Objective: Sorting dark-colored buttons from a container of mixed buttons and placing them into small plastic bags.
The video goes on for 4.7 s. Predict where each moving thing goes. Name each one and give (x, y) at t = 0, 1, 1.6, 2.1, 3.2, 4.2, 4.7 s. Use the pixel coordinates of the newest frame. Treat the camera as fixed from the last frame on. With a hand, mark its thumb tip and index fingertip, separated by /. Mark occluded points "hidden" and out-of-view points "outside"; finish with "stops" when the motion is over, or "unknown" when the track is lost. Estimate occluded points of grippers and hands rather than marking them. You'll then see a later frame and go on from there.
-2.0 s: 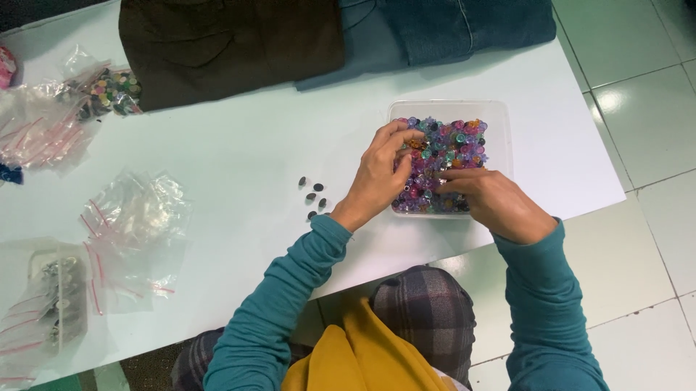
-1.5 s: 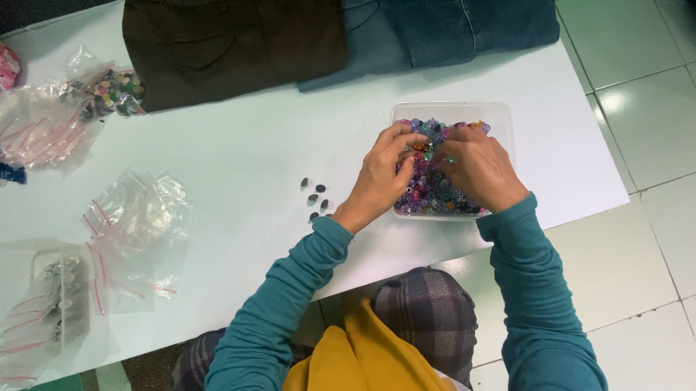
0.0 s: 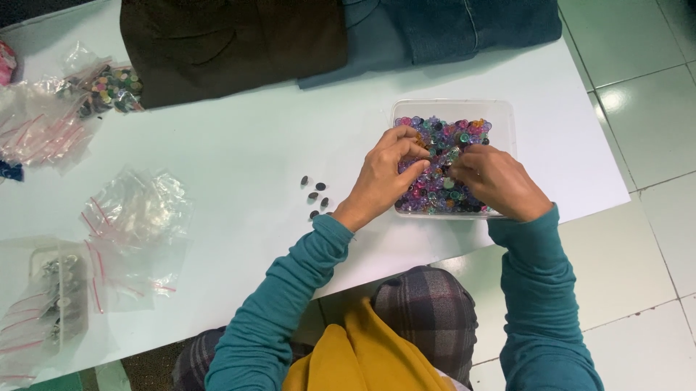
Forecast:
dark oval button: hidden (402, 161) (325, 168) (312, 167) (309, 164) hidden hidden
dark oval button: hidden hidden (445, 149) hidden (331, 169) hidden hidden
left hand: (426, 163)/(425, 155) (403, 170)/(403, 157) (320, 170)/(325, 169) (305, 168)/(312, 170) (304, 163)/(307, 161) (84, 200)/(81, 191) (77, 197)/(81, 191)
right hand: (456, 172)/(453, 173) (465, 146)/(462, 143) (448, 148)/(441, 141) (460, 133)/(451, 136) (331, 162)/(318, 155) (139, 186)/(141, 169) (146, 170)/(130, 147)

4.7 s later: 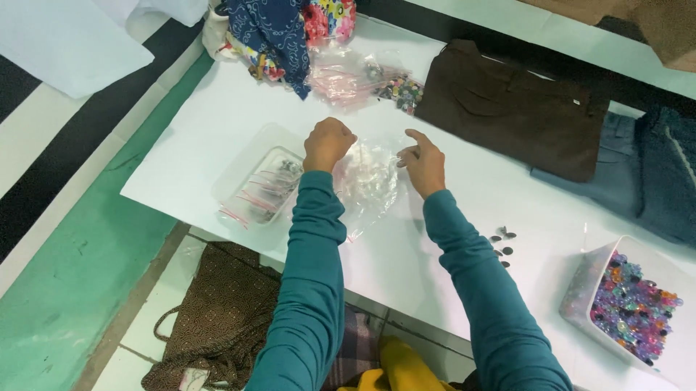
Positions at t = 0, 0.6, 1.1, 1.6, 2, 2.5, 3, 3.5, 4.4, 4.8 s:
small clear zip bag: (355, 152) (545, 161) (538, 218) (535, 228) (533, 239) (530, 237) (528, 232) (519, 228) (501, 227) (503, 229)
dark oval button: hidden hidden hidden hidden hidden hidden hidden (536, 244) (536, 230) hidden
left hand: (350, 138)/(348, 135) (538, 155)/(537, 154) (550, 220)/(534, 217) (541, 233)/(530, 225) (551, 267)/(552, 235) (538, 242)/(530, 238) (536, 256)/(540, 220) (522, 247)/(528, 224) (509, 249)/(515, 223) (512, 253)/(518, 226)
right hand: (408, 154)/(409, 133) (541, 189)/(548, 173) (555, 223)/(553, 218) (545, 230)/(542, 228) (544, 238)/(539, 234) (541, 235)/(542, 231) (532, 241)/(534, 238) (552, 234)/(551, 225) (538, 240)/(540, 224) (533, 242)/(534, 225)

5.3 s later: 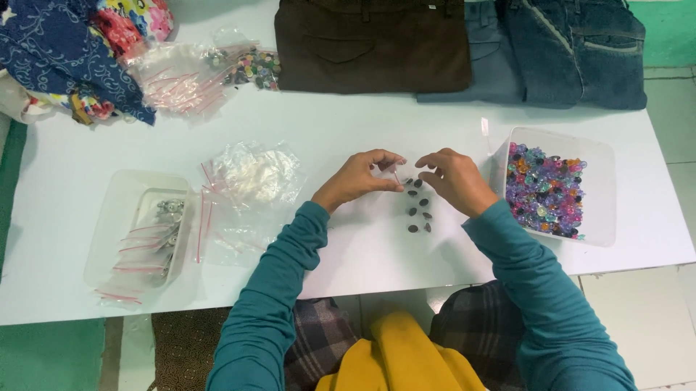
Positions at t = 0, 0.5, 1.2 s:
dark oval button: (418, 184) (415, 178) (402, 164)

